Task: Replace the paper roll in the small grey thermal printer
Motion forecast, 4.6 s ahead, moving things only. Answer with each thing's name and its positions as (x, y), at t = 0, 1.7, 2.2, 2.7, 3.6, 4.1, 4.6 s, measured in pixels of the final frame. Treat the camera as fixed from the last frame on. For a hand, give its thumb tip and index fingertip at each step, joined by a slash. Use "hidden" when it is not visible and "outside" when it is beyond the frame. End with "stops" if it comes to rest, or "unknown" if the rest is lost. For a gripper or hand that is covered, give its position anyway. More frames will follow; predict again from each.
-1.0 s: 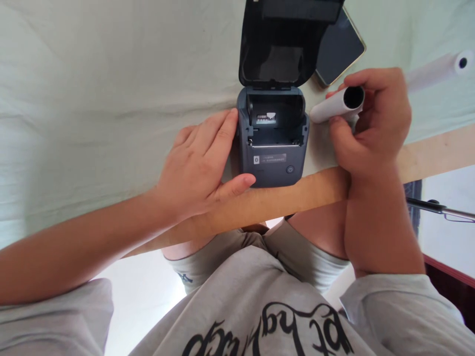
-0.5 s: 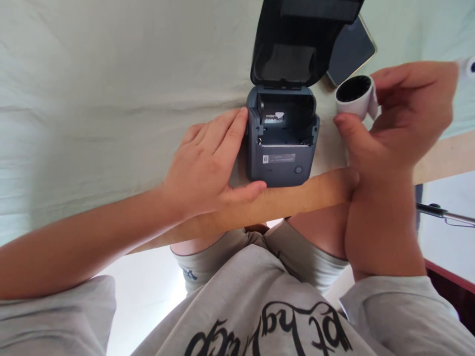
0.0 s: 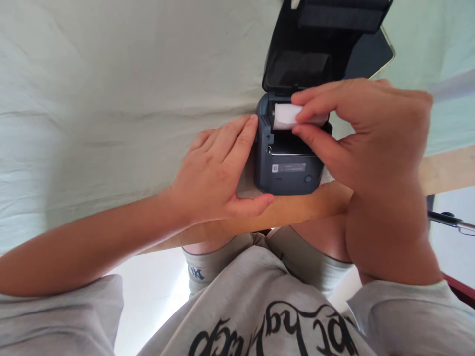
thin paper roll with wide black core: (297, 116) (295, 135) (294, 137) (296, 165) stops
left hand: (274, 202)/(261, 124) (266, 202)/(287, 160) (262, 195)/(277, 165) (259, 193)/(287, 166) (265, 191)/(272, 145) (269, 198)/(261, 121) (275, 199)/(263, 132)
right hand: (296, 127)/(297, 124) (322, 164)/(318, 139) unknown

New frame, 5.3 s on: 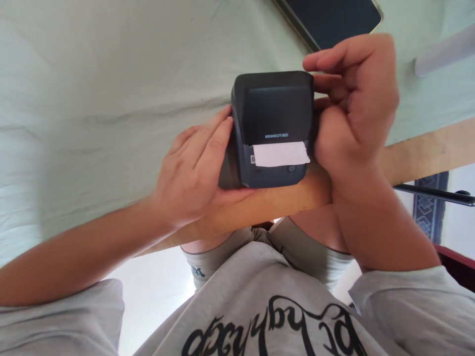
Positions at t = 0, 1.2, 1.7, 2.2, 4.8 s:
small grey thermal printer: (272, 129) (266, 111) stops
thin paper roll with wide black core: (281, 153) (276, 135) (275, 139) (408, 65) (408, 65)
thick paper roll with narrow core: (445, 55) (445, 55) (445, 55) (445, 55) outside
left hand: (253, 186)/(243, 120) (257, 180)/(229, 106) (255, 179)/(228, 106) (256, 180)/(234, 110) (254, 179)/(236, 111)

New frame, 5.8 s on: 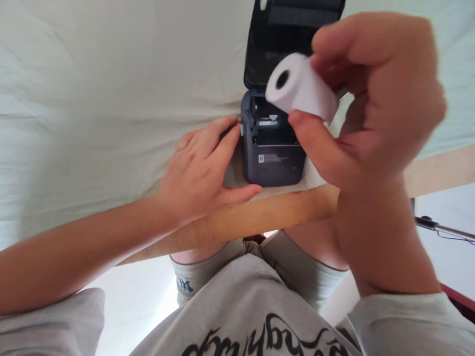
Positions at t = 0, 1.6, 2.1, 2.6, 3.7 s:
thick paper roll with narrow core: (302, 89) hidden (249, 184) (254, 171) hidden

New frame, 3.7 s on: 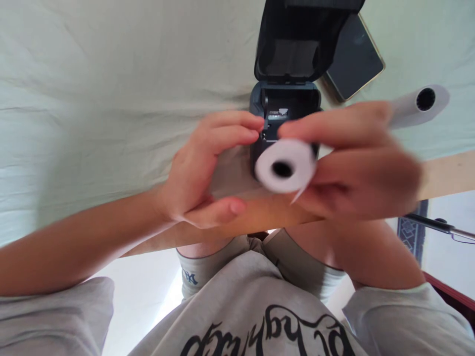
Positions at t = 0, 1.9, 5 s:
left hand: (247, 208)/(273, 135) (260, 186)/(273, 159) unknown

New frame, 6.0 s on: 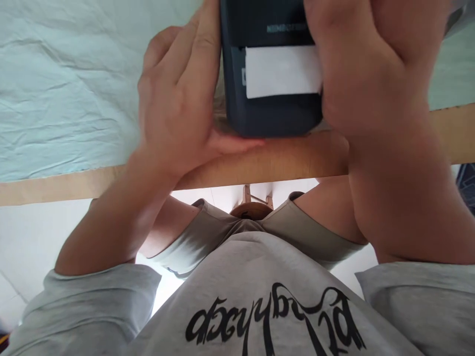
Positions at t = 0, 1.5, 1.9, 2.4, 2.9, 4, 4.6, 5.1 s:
small grey thermal printer: (273, 59) (271, 93) (273, 94) (275, 85) (278, 96) (274, 89) (274, 92) (273, 94)
thick paper roll with narrow core: (283, 71) (277, 130) (279, 128) (278, 121) (279, 130) stops
left hand: (264, 144)/(214, 3) (275, 172)/(234, 75) (271, 171)/(236, 69) (282, 171)/(234, 79) (279, 169)/(238, 76) (271, 161)/(236, 78) (272, 165)/(240, 73) (267, 160)/(238, 84)

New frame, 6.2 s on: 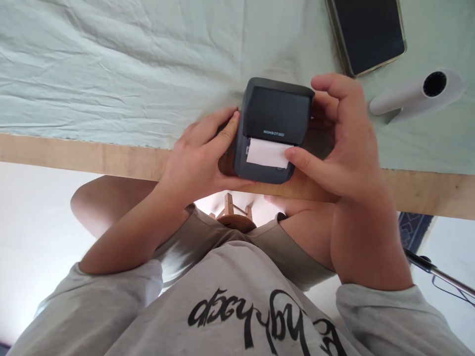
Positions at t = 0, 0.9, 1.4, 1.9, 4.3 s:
thin paper roll with wide black core: (414, 94) (414, 94) (414, 94) hidden (261, 147)
thick paper roll with narrow core: (269, 153) (276, 123) (273, 127) (420, 49) (351, 94)
left hand: (258, 187)/(246, 115) (257, 179)/(250, 114) (256, 187)/(250, 112) (246, 185)/(248, 114) unknown
right hand: (279, 154)/(298, 89) (296, 93)/(292, 93) (291, 130)/(286, 114) (409, 69)/(390, 28) (265, 152)/(267, 160)

